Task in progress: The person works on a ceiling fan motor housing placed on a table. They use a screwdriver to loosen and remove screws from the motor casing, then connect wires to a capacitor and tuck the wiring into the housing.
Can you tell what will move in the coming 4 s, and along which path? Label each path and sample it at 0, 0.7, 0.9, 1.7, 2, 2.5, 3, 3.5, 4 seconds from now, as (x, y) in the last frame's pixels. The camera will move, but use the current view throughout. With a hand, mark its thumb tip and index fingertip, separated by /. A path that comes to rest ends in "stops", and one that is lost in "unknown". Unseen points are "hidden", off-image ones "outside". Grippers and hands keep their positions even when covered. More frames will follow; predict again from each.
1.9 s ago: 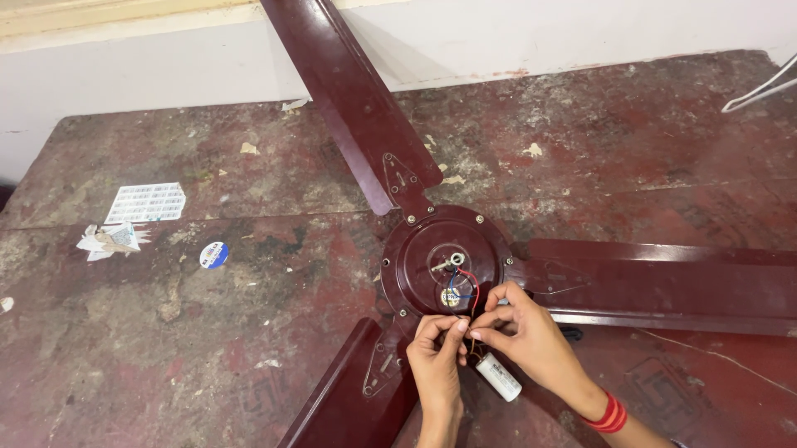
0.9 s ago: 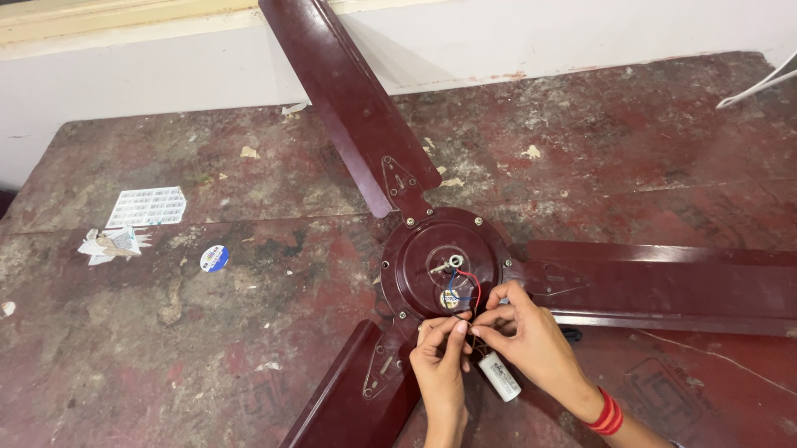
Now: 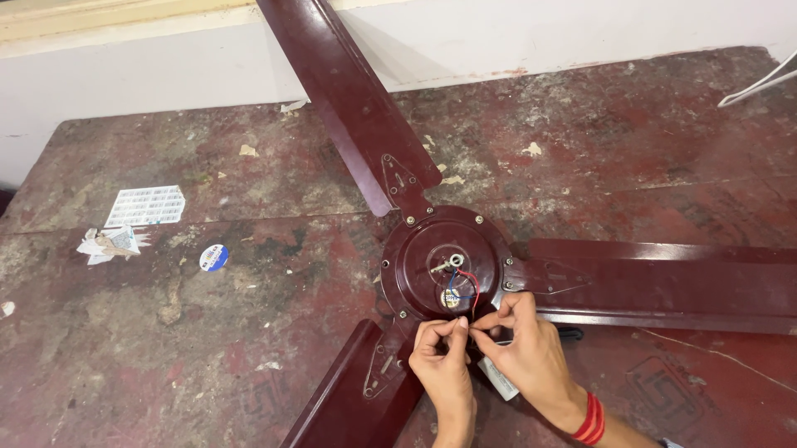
left hand: (465, 319)/(466, 321) (458, 316)/(465, 317) (453, 315)/(463, 317) (460, 318)/(463, 328) (461, 315)/(459, 326) (450, 318)/(464, 316) (461, 320)/(463, 319) (429, 317)/(438, 304) (452, 305)/(433, 280)
right hand: (476, 327)/(505, 308) (476, 326)/(498, 304) (476, 327)/(496, 306) (472, 330)/(495, 312) (472, 333)/(493, 314) (474, 328)/(498, 307) (475, 331)/(492, 298) (496, 320)/(500, 308) (490, 304)/(488, 289)

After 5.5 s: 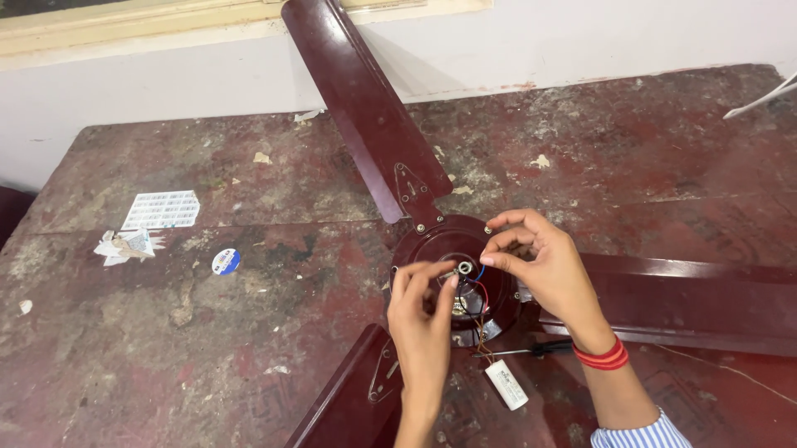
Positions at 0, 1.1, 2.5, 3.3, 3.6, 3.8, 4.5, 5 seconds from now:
blue wire: (481, 273) (486, 272) (489, 275) (478, 279) (487, 293) stops
left hand: (453, 281)/(449, 267) (478, 279)/(470, 266) (453, 285)/(447, 275) (451, 288)/(445, 276) (454, 287)/(449, 272) (455, 287)/(448, 276) (454, 288)/(448, 258) (452, 288)/(446, 255)
right hand: (487, 256)/(492, 229) (491, 284)/(488, 275) (488, 275)/(494, 256) (480, 283)/(472, 272) (483, 275)/(469, 271) (478, 283)/(471, 273) stops

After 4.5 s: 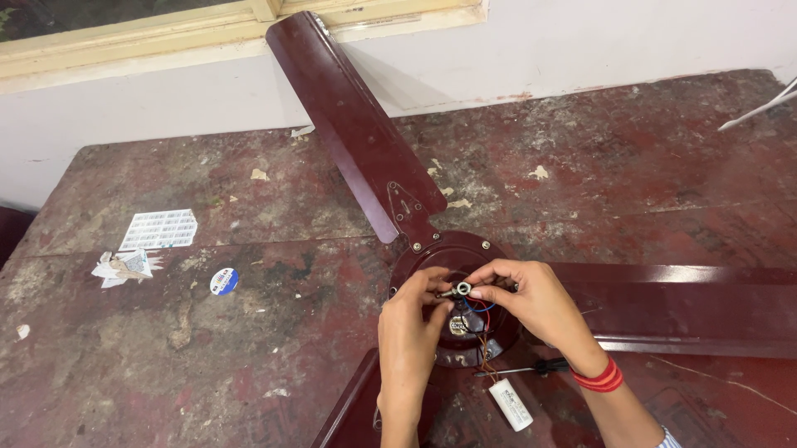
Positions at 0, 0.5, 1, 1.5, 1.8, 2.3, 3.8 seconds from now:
left hand: (450, 300)/(443, 270) (448, 301)/(441, 267) (451, 294)/(448, 277) (449, 293)/(437, 265) (449, 298)/(438, 255) (451, 289)/(443, 267) (453, 292)/(452, 289)

